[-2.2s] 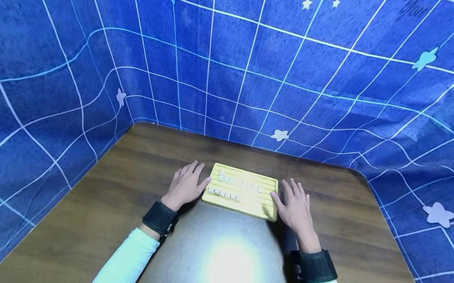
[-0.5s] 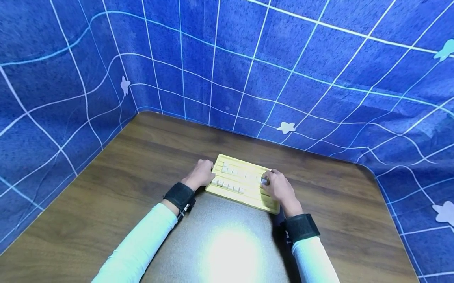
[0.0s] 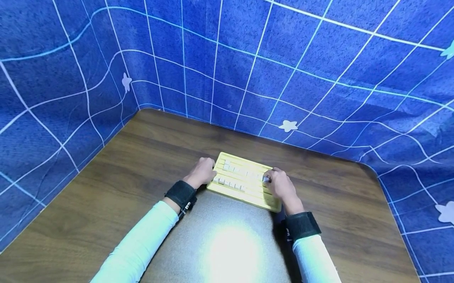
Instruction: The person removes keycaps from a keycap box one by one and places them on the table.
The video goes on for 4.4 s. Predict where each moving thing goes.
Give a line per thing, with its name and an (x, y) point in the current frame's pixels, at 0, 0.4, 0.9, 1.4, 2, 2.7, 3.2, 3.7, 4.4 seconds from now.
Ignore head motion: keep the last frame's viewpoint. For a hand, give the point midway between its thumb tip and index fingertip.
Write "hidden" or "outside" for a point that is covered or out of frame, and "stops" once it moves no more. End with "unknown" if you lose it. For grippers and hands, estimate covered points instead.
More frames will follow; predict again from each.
small white keycap: (265, 179) (266, 179) (266, 180) (269, 180) (282, 182) (292, 187) (292, 189) (292, 190) hidden
right hand: (260, 181) (260, 181) (260, 181) (263, 180) (277, 183) (287, 187) (287, 190) (286, 189) (278, 180)

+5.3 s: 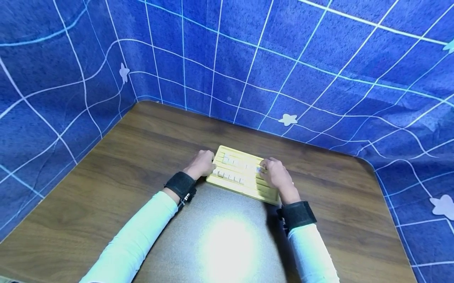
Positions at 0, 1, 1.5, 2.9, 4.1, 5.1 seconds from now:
small white keycap: (260, 171) (259, 170) (260, 170) (288, 174) (296, 180) hidden
right hand: (256, 169) (254, 172) (255, 172) (285, 175) (292, 181) (283, 171)

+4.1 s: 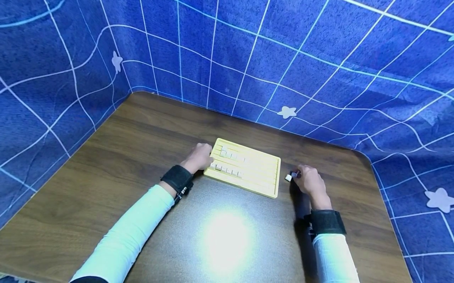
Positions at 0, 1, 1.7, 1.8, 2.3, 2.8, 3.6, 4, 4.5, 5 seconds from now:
small white keycap: (250, 162) (250, 162) (250, 162) (250, 162) (251, 162) (252, 163) (255, 163) (262, 165) (278, 166) (294, 172)
right hand: (290, 175) (281, 165) (251, 160) (250, 162) (248, 164) (248, 166) (252, 165) (259, 165) (276, 166) (293, 173)

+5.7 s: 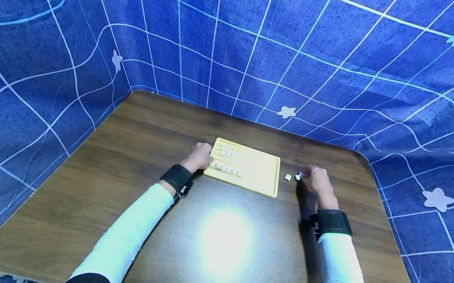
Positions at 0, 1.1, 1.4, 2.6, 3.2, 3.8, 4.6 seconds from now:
right hand: (299, 175) (298, 176) (294, 170) (255, 162) (245, 163) stops

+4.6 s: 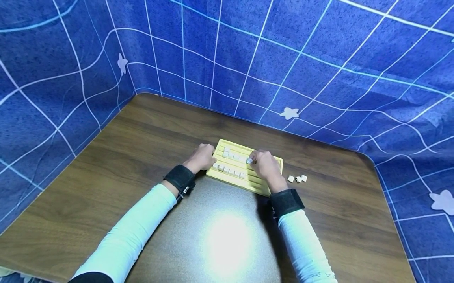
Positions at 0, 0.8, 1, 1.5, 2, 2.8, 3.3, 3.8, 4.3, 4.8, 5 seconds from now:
small white keycap: (250, 161) (263, 161) (269, 161) (284, 164) (291, 168) stops
right hand: (247, 163) (259, 162) (265, 163) (280, 165) (288, 168) (288, 170) (289, 171) (289, 170) (283, 166) (274, 166) (267, 166)

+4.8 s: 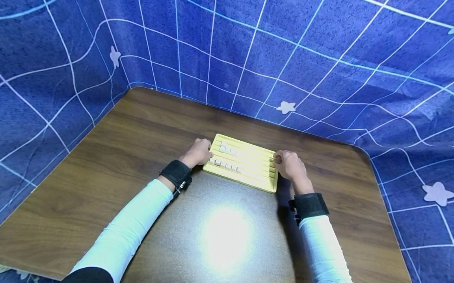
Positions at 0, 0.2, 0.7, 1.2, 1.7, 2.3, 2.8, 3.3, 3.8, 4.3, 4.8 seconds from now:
small white keycap: (239, 153) (239, 153) (239, 153) (239, 153) (240, 154) (240, 154) (240, 154) (245, 155) (259, 155) (270, 156) (280, 159)
right hand: (270, 161) (264, 161) (251, 156) (238, 153) (235, 154) (235, 155) (235, 155) (242, 156) (256, 155) (267, 156) (277, 161)

